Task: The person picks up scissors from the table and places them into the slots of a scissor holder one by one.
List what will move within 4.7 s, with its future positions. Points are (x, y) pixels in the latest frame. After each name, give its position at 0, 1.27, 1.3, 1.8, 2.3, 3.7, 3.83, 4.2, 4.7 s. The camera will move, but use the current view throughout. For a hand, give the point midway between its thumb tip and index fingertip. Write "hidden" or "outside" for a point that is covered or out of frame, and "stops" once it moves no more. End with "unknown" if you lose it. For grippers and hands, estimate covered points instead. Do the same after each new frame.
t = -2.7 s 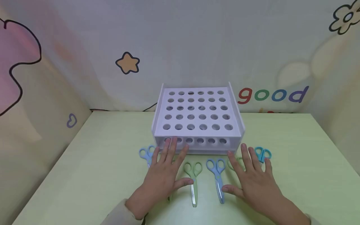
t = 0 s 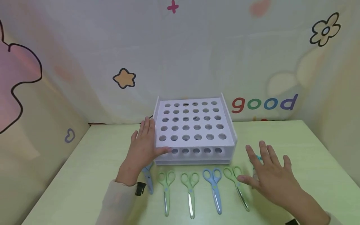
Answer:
small teal scissors: (258, 160) (258, 160) (258, 160) (257, 169) (259, 170) (269, 161) (268, 162) (257, 157) (231, 156)
right hand: (240, 158) (257, 158) (256, 158) (258, 160) (263, 162) (269, 143) (268, 143) (264, 142) (252, 144)

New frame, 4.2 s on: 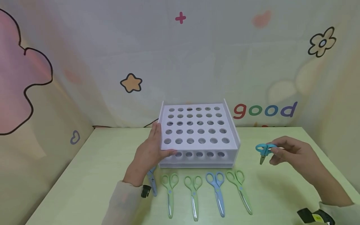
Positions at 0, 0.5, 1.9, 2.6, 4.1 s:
small teal scissors: (264, 153) (252, 145) (237, 129) (233, 132) (227, 137)
right hand: (266, 146) (255, 147) (240, 122) (235, 126) (228, 131)

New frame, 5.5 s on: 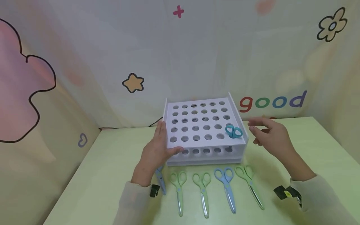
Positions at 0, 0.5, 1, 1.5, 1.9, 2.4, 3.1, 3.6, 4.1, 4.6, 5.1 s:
light green scissors: (250, 182) (250, 182) (250, 182) (251, 185) (250, 186) (256, 177) (260, 165) (260, 153) (249, 135) (238, 123) (226, 120)
right hand: (247, 123) (249, 145) (246, 165) (248, 172) (250, 175) (258, 164) (261, 149) (262, 138) (254, 121) (244, 109) (234, 110)

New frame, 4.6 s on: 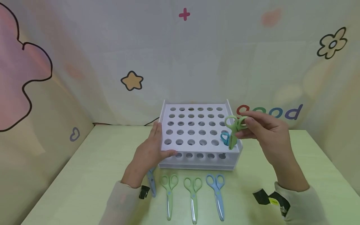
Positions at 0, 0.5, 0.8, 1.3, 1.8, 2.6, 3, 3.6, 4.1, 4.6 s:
light green scissors: (234, 131) (222, 127) (214, 128) (211, 130) (211, 130) (205, 133) (204, 136) (203, 139) stops
right hand: (241, 117) (230, 117) (222, 120) (219, 121) (219, 121) (213, 126) (210, 129) (207, 134) stops

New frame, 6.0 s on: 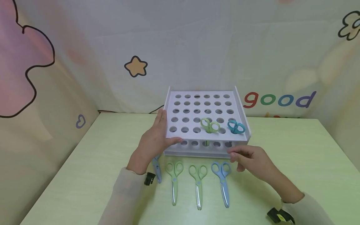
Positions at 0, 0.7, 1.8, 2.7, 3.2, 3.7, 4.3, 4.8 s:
light blue scissors: (223, 180) (223, 180) (223, 180) (223, 175) (225, 175) (225, 172) (229, 165) (227, 155)
right hand: (228, 151) (227, 159) (226, 170) (230, 165) (229, 161) (228, 156) (232, 151) (232, 144)

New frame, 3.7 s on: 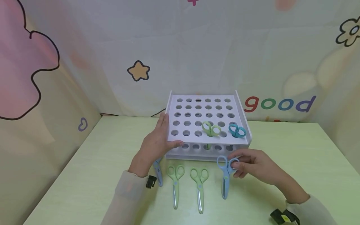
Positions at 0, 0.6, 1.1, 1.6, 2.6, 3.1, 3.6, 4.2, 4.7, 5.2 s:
light blue scissors: (227, 175) (230, 168) (229, 157) (224, 152) (213, 137) (204, 131) (197, 128) (192, 125) (193, 125) (188, 130)
right hand: (229, 159) (234, 154) (233, 147) (230, 140) (222, 127) (214, 122) (207, 119) (200, 118) (200, 118) (194, 124)

